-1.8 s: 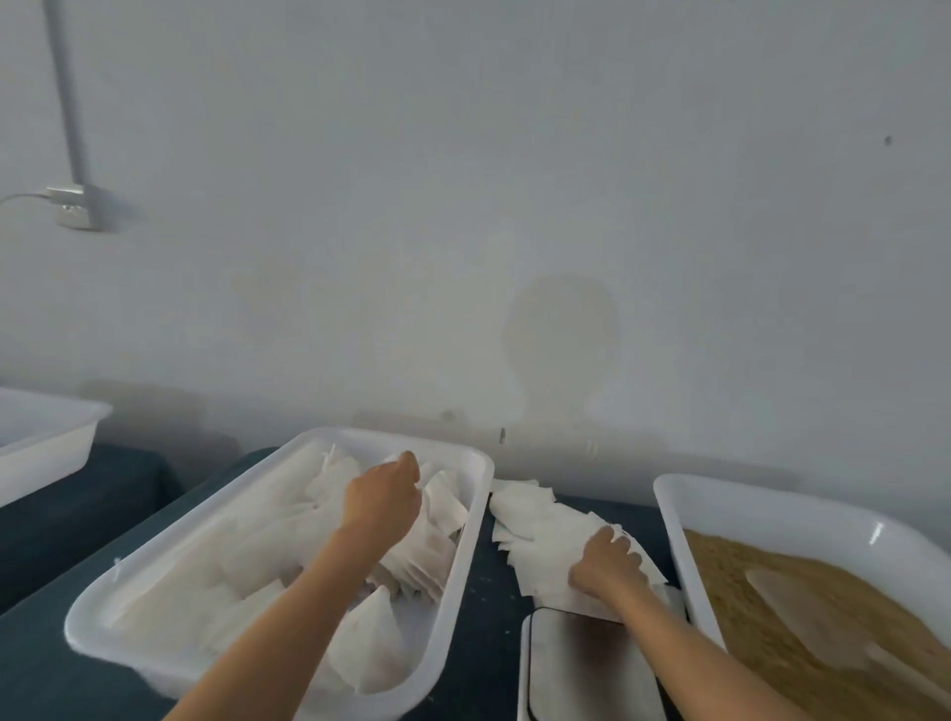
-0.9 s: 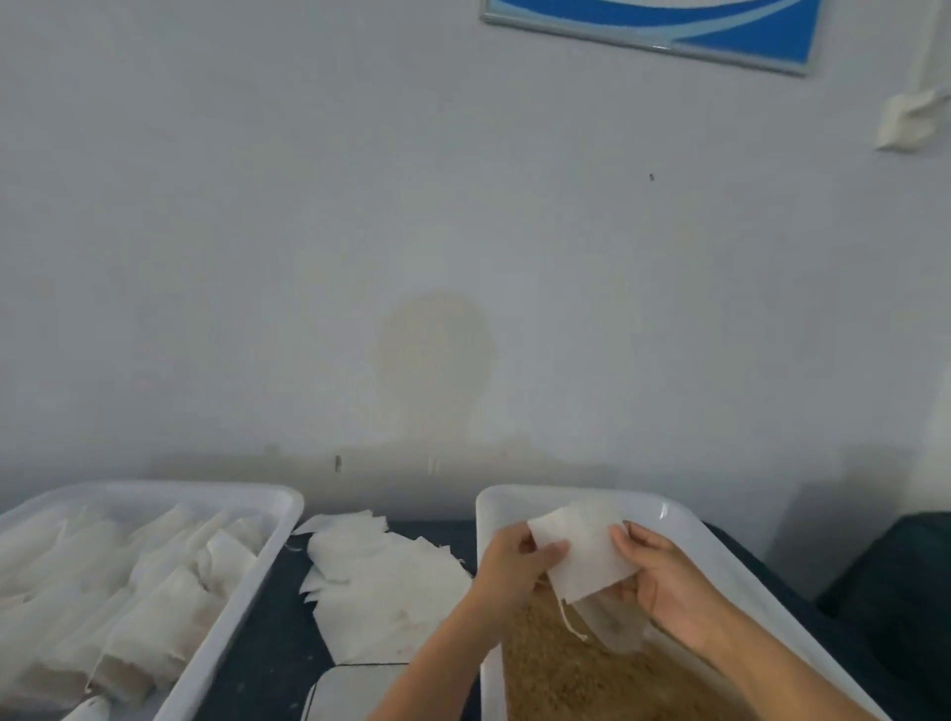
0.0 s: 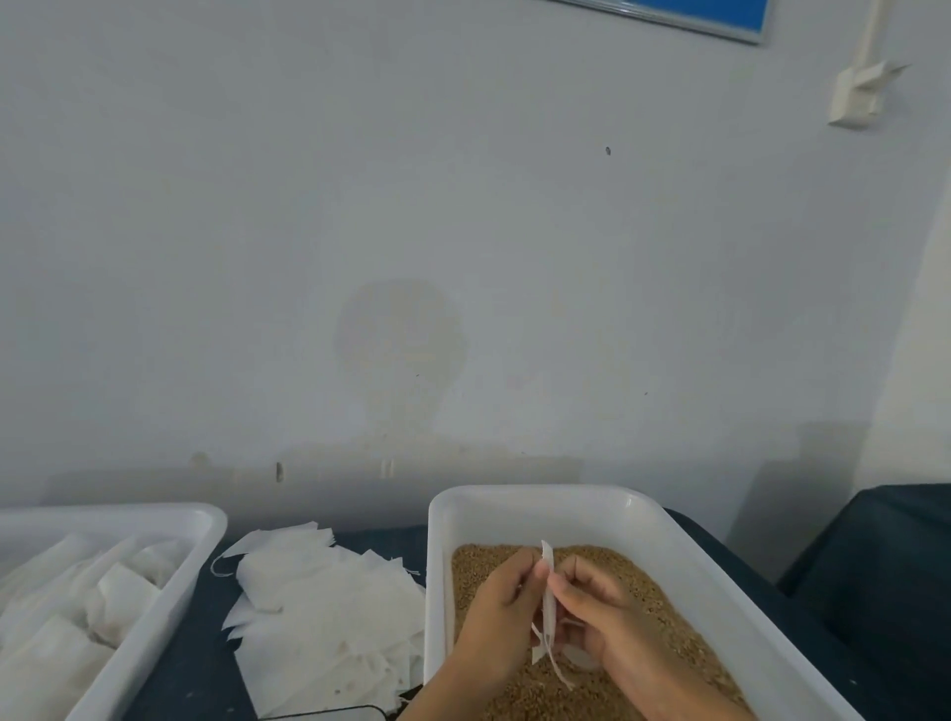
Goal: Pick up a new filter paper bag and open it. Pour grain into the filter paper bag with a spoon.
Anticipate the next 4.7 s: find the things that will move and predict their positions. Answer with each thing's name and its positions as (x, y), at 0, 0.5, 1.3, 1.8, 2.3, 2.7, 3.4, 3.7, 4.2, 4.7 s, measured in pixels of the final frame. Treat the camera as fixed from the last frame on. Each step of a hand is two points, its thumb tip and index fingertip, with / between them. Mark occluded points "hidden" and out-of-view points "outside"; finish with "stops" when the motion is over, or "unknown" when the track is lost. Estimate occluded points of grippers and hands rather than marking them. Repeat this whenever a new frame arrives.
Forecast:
white filter paper bag: (547, 595) (555, 601) (530, 607) (532, 645) (497, 578) (508, 588) (549, 629) (549, 637) (543, 636) (527, 628)
clear plastic scoop: (581, 654) (581, 654) (585, 635) (618, 621) (560, 634) (574, 589) (643, 601) (639, 585) (622, 569) (625, 582)
left hand: (546, 559)/(554, 592) (559, 597)/(554, 612) (528, 578)/(531, 579) (495, 565)/(495, 556) (484, 596)/(494, 553) (488, 597)/(512, 565) (553, 620)/(551, 612) (555, 621)/(552, 606) (540, 621)/(544, 617) (518, 573)/(514, 588)
right hand: (543, 587)/(549, 599) (549, 584)/(550, 605) (590, 606)/(607, 596) (659, 610)/(650, 609) (562, 616)/(575, 620) (593, 593)/(607, 599) (694, 603)/(701, 584) (683, 578)/(679, 551) (664, 556)/(660, 531) (655, 595)/(669, 594)

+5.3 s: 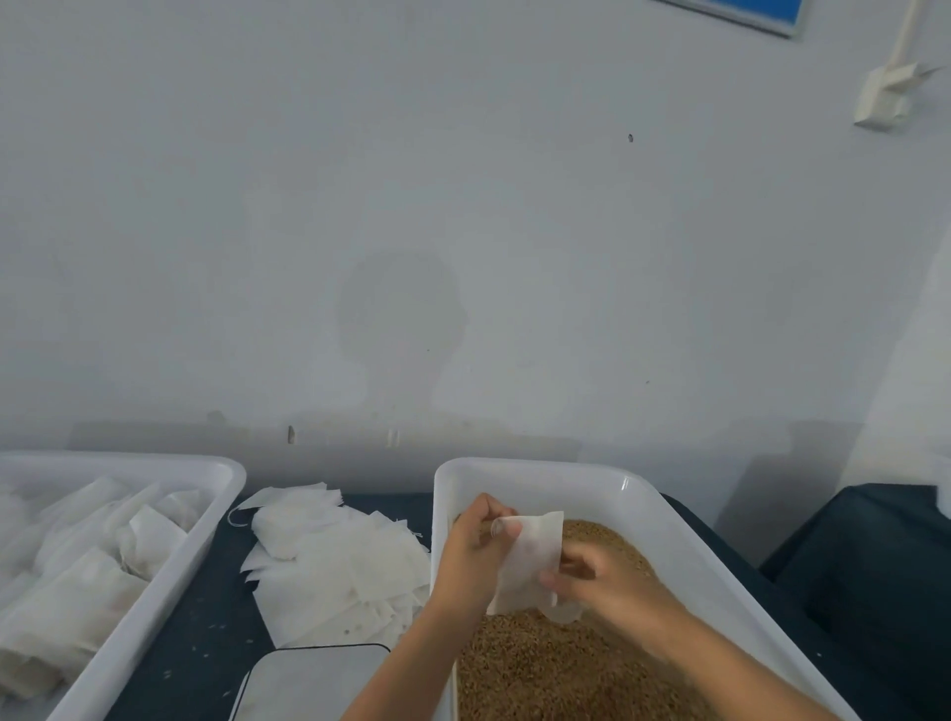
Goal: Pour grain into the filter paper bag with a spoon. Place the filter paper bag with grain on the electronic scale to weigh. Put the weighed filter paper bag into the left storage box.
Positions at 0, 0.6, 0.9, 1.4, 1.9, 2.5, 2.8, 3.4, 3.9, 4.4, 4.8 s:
white filter paper bag: (528, 563) (494, 510) (369, 546) (317, 663) (319, 677) (327, 684) (327, 684) (330, 682) (332, 686) (284, 696) (24, 594)
left hand: (513, 522)/(516, 529) (478, 509)/(477, 518) (350, 536)/(340, 556) (300, 633)/(282, 655) (259, 638)/(267, 615) (231, 662)/(241, 639) (234, 663)/(244, 639) (305, 650)/(285, 618) (323, 678)/(315, 631) (274, 666)/(280, 627) outside/(10, 516)
right hand: (531, 575)/(523, 563) (509, 489)/(508, 509) (390, 524)/(405, 566) (341, 629)/(348, 658) (359, 648)/(345, 644) (381, 656)/(375, 631) (382, 660)/(374, 631) (362, 636)/(368, 601) (362, 656)/(374, 612) (314, 625)/(286, 602) (86, 500)/(67, 485)

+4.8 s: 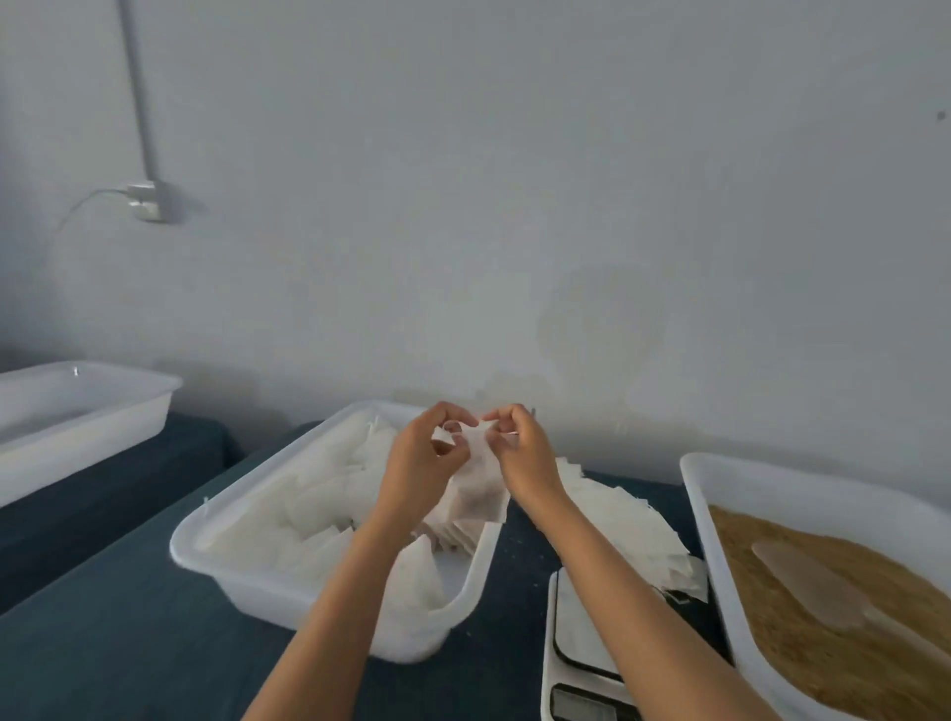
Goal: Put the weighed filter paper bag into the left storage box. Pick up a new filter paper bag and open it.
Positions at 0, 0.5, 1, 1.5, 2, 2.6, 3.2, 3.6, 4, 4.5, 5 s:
white filter paper bag: (475, 476) (354, 495) (338, 496) hidden hidden hidden hidden hidden hidden hidden hidden
white filter paper bag: hidden hidden hidden hidden (623, 522) (757, 476) (825, 566) (810, 556) (825, 567) (831, 578) (859, 578)
left hand: (457, 443)/(476, 429) (323, 496)/(338, 478) (301, 510)/(303, 507) (424, 444)/(430, 434) (503, 467)/(511, 461) (738, 482)/(733, 500) (815, 540)/(817, 552) (831, 526)/(818, 548) (828, 535)/(815, 558) (825, 548)/(832, 556) (881, 610)/(870, 594)
right hand: (488, 429)/(481, 419) (380, 482)/(376, 482) (365, 492)/(358, 472) (621, 512)/(629, 499) (645, 526)/(634, 522) (785, 447)/(781, 454) (817, 533)/(832, 552) (815, 538)/(779, 529) (823, 541)/(814, 569) (830, 562)/(841, 601) (843, 569)/(858, 601)

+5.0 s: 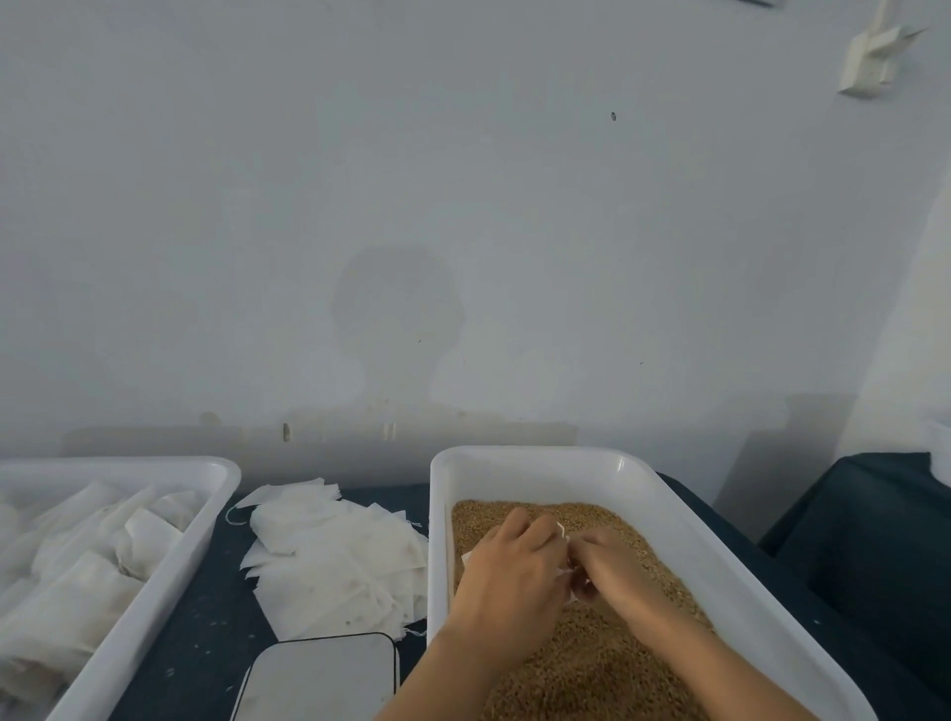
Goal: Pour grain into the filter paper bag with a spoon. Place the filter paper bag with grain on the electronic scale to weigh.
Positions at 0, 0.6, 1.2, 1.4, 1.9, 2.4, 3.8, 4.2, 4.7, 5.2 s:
white filter paper bag: (565, 562) (479, 531) (516, 545) (518, 548) (524, 562) (534, 560) (520, 564) (522, 548) (338, 609) (307, 674)
clear plastic scoop: (561, 579) (563, 575) (595, 567) (566, 550) (606, 522) (620, 537) (580, 587) (557, 579) stops
left hand: (579, 595)/(570, 580) (498, 543)/(501, 521) (486, 568)/(513, 537) (489, 562)/(511, 540) (509, 551)/(523, 537) (525, 565)/(538, 565) (485, 526)/(494, 528) (489, 505)/(497, 508) (340, 573)/(327, 580) (318, 639)/(260, 676)
right hand: (559, 550)/(563, 589) (592, 594)/(596, 591) (621, 538)/(626, 549) (582, 533)/(584, 537) (647, 537)/(664, 542) (671, 533)/(667, 525) (585, 579)/(591, 557) (524, 522)/(519, 521) (350, 558)/(364, 600) (322, 628)/(336, 665)

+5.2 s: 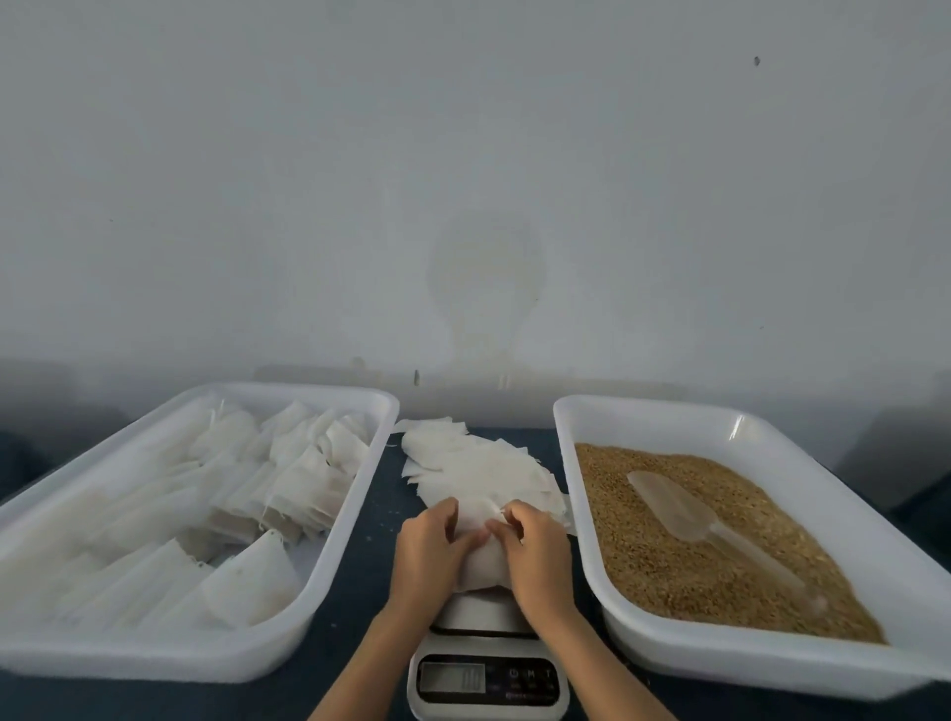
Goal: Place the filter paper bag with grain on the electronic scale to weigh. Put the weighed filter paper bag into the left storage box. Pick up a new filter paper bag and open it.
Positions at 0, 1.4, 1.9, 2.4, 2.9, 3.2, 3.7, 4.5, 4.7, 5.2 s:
white filter paper bag: (481, 547) (484, 550) (479, 538) (303, 454) (196, 519) (196, 529) hidden hidden hidden hidden
white filter paper bag: hidden hidden hidden hidden hidden hidden hidden (480, 426) (556, 398) (667, 455)
left hand: (484, 525)/(450, 541) (447, 519)/(437, 514) (476, 517)/(443, 471) (276, 445)/(264, 450) (150, 533)/(170, 509) (154, 519)/(159, 501) (254, 435)/(252, 429) (415, 430)/(415, 431) (515, 391)/(526, 413) (648, 450)/(653, 452)
right hand: (487, 518)/(506, 541) (524, 537)/(526, 507) (489, 512)/(491, 477) (327, 431)/(317, 402) (227, 544)/(200, 541) (221, 558)/(201, 556) (430, 461)/(432, 448) (509, 396)/(505, 409) (570, 371)/(574, 374) (702, 449)/(698, 453)

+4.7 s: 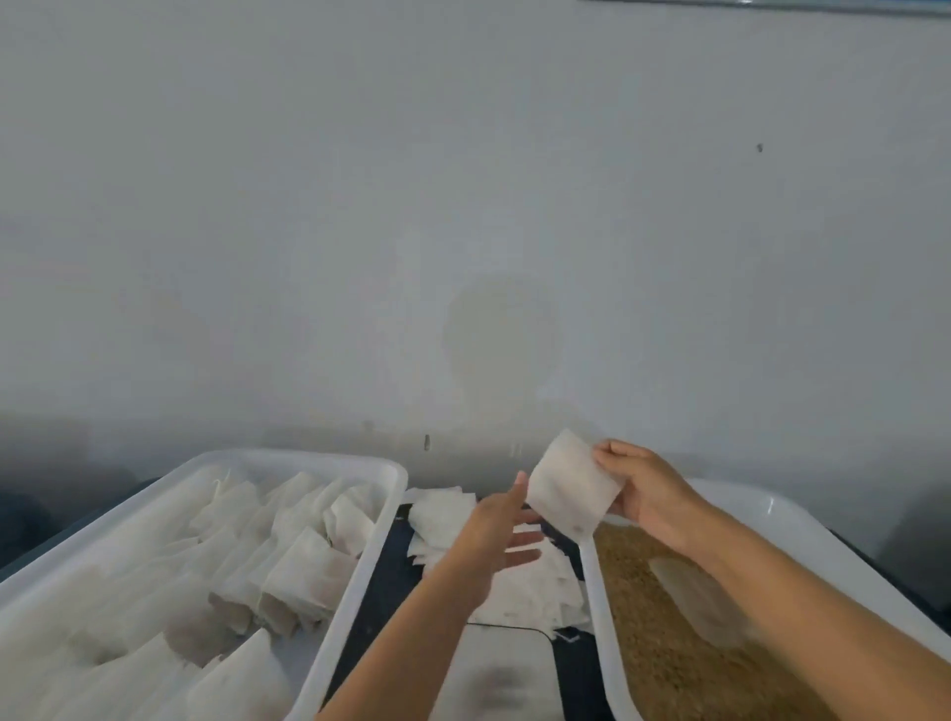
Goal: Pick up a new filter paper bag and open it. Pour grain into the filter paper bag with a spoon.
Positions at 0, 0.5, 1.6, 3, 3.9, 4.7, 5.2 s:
white filter paper bag: (572, 485) (694, 548) (702, 588) (679, 590) (666, 561) (672, 570) (689, 590)
clear plastic scoop: (716, 615) (716, 615) (716, 615) (722, 619) (722, 636) (808, 568) (795, 562)
left hand: (529, 475)/(541, 498) (673, 543)/(679, 546) (705, 556)/(700, 569) (669, 550)/(672, 556) (659, 544)/(664, 530) (654, 561)/(668, 549) (684, 584)/(689, 585)
right hand: (587, 455)/(591, 460) (732, 541)/(728, 545) (694, 542)/(678, 554) (746, 637)/(744, 584) (761, 623)/(713, 599) (853, 579)/(841, 558) (849, 551)/(812, 535)

